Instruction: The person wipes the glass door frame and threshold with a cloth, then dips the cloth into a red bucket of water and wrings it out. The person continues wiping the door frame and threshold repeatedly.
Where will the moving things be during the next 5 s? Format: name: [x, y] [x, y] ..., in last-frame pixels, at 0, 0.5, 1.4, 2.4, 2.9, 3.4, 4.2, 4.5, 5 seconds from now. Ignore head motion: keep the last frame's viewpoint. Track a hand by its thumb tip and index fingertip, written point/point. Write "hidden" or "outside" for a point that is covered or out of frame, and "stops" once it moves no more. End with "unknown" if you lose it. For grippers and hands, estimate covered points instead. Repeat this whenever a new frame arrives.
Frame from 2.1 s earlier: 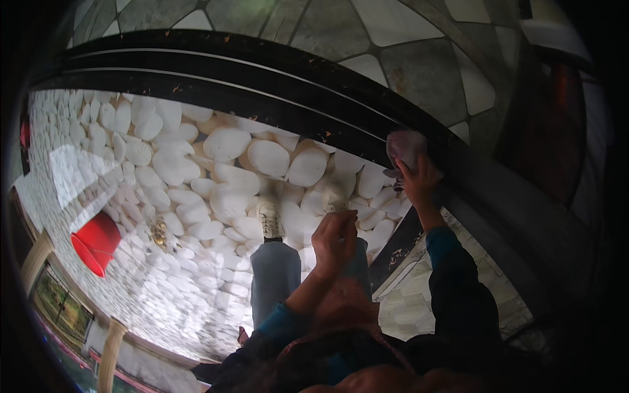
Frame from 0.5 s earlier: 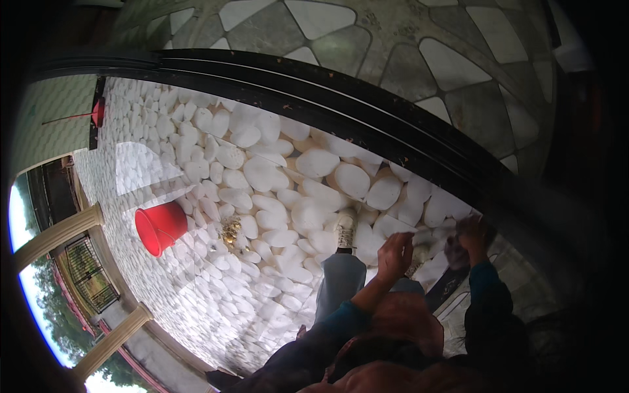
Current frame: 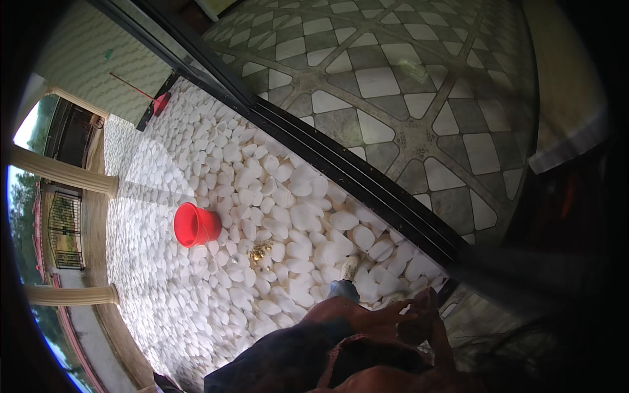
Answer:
pink-grey cleaning cloth: [418, 319] [442, 327] [475, 366] [464, 344] [457, 332] [331, 267] [279, 154] [259, 124] [152, 6]
left hand: [414, 317]/[416, 302] [443, 320]/[454, 309] [487, 364]/[497, 347] [473, 330]/[475, 322] [424, 322]/[435, 309] [301, 236]/[330, 244] [263, 157]/[277, 157] [229, 138]/[237, 137] [206, 118]/[212, 117]
right hand: [432, 312]/[424, 307] [443, 327]/[458, 307] [486, 376]/[497, 369] [484, 329]/[485, 316] [475, 320]/[478, 299] [334, 266]/[347, 234] [276, 149]/[279, 140] [258, 111]/[259, 114] [150, 1]/outside

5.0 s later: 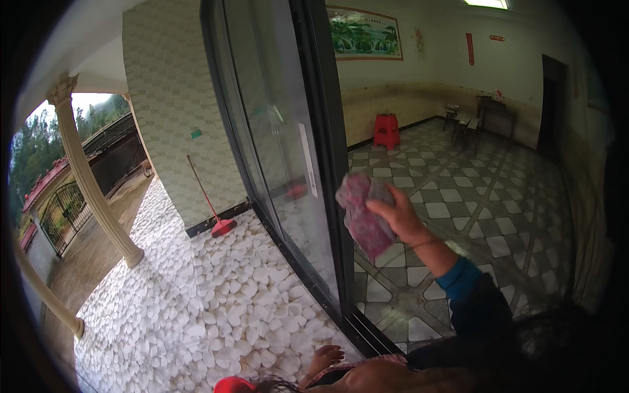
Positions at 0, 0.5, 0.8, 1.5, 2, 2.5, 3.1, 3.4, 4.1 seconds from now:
pink-grey cleaning cloth: [366, 211] [322, 105] [345, 230] [446, 373] [399, 351] [351, 324] [378, 353] [368, 335] [364, 332]
left hand: [335, 349]/[338, 348] [313, 322]/[317, 322] [320, 337]/[323, 336] [371, 370]/[373, 370] [363, 369]/[365, 369] [383, 368]/[383, 368] stops
right hand: [370, 204]/[366, 190] [319, 107]/[325, 87] [346, 233]/[345, 217] [441, 370]/[444, 366] [397, 345]/[399, 341] [358, 326]/[359, 313] [381, 359]/[375, 351] [374, 335]/[370, 327] [361, 324]/[363, 318]

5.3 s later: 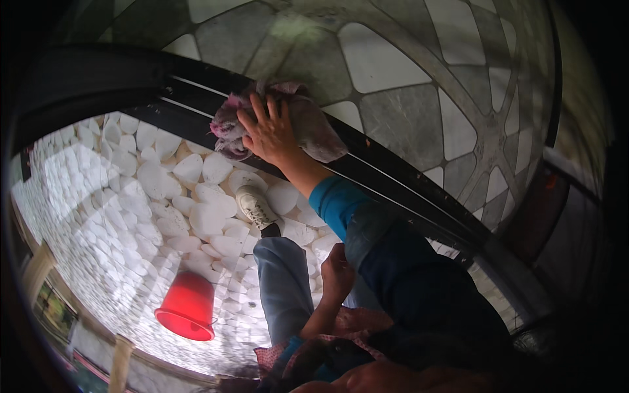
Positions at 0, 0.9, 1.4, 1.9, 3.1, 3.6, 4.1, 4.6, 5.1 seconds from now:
pink-grey cleaning cloth: [280, 120] [429, 204] [461, 225] [475, 237] [363, 297] [425, 354] [441, 352] [375, 385] [329, 376]
left hand: [351, 252]/[349, 247] [369, 259]/[368, 254] [359, 255]/[357, 252] [402, 276]/[399, 272] [408, 279]/[407, 276] [280, 359]/[279, 347] outside/[278, 390] outside/[219, 390] outside
right hand: [248, 138]/[241, 112] [397, 205]/[411, 187] [441, 225]/[454, 213] [467, 231]/[478, 228] [388, 292]/[387, 286] [446, 345]/[437, 341] [463, 350]/[459, 338] outside/[405, 378] outside/[327, 381]

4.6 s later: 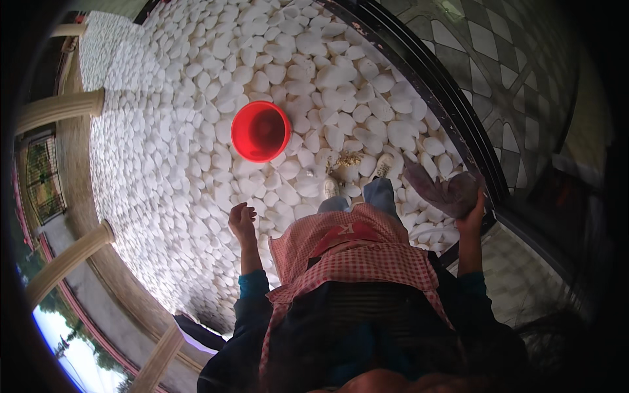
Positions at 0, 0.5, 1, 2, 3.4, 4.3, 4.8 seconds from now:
pink-grey cleaning cloth: [444, 191] [414, 143] [403, 144] [301, 144] [270, 130] [255, 139] [261, 145]
left hand: [244, 207]/[246, 203] [275, 263]/[275, 259] [267, 253]/[268, 249] [199, 235]/[201, 232] [225, 147]/[229, 146] [256, 134]/[268, 141] [257, 138]/[264, 141]
right hand: [482, 189]/[470, 178] [431, 120]/[420, 119] [415, 134]/[413, 124] [301, 138]/[305, 142] [280, 161]/[286, 155] [248, 156]/[251, 151] [272, 134]/[275, 137]

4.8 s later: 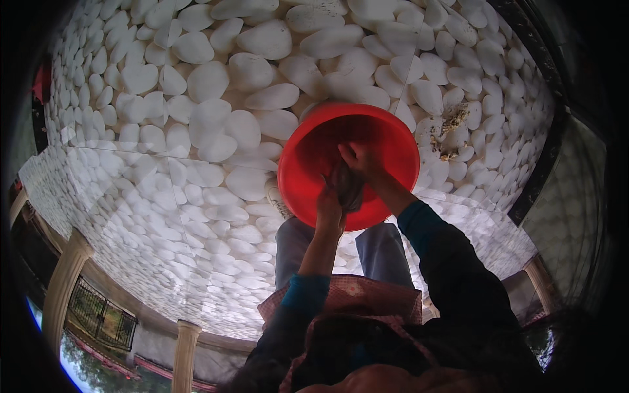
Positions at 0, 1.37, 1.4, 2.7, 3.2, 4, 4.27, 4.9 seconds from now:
pink-grey cleaning cloth: [344, 185] [340, 155] [339, 155] [339, 169] [330, 201] [339, 208] [344, 205] [349, 199]
left hand: [328, 177]/[340, 172] [324, 178]/[328, 173] [322, 178]/[324, 174] [313, 174]/[318, 174] [327, 179]/[336, 174] [333, 178]/[338, 178] [337, 185]/[345, 183] [340, 204]/[354, 194]
right hand: [338, 148]/[343, 147] [351, 130]/[358, 120] [351, 129]/[359, 117] [333, 165]/[331, 155] [311, 195]/[318, 196] [337, 250]/[348, 244] [357, 226]/[367, 215] [363, 137]/[345, 135]

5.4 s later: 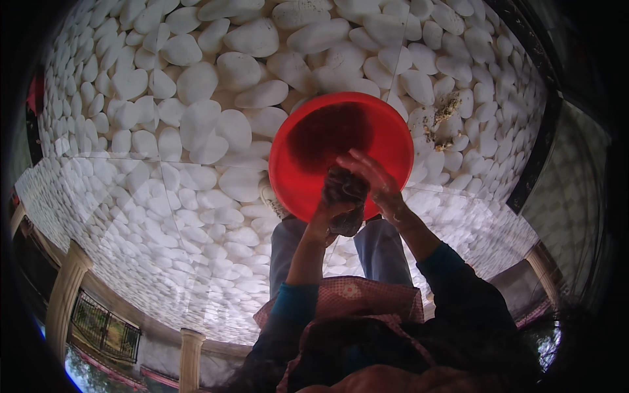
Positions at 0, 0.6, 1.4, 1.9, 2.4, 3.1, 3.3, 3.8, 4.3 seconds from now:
pink-grey cleaning cloth: [345, 199] [359, 206] [365, 198] [357, 202] [347, 195] [325, 175] [296, 177] [285, 176] [275, 174]
left hand: [349, 201]/[354, 187] [363, 214]/[372, 199] [361, 210]/[380, 208] [372, 213]/[377, 208] [367, 196]/[366, 196] [341, 195]/[311, 180] [315, 192]/[282, 181] [302, 191]/[285, 179] [293, 188]/[278, 176]
right hand: [372, 194]/[353, 149] [351, 183]/[351, 171] [383, 133]/[334, 140] [334, 184]/[335, 180] [326, 185]/[325, 181] [371, 151]/[375, 138] [397, 120]/[400, 111] [364, 79]/[363, 92] [392, 181]/[384, 188]

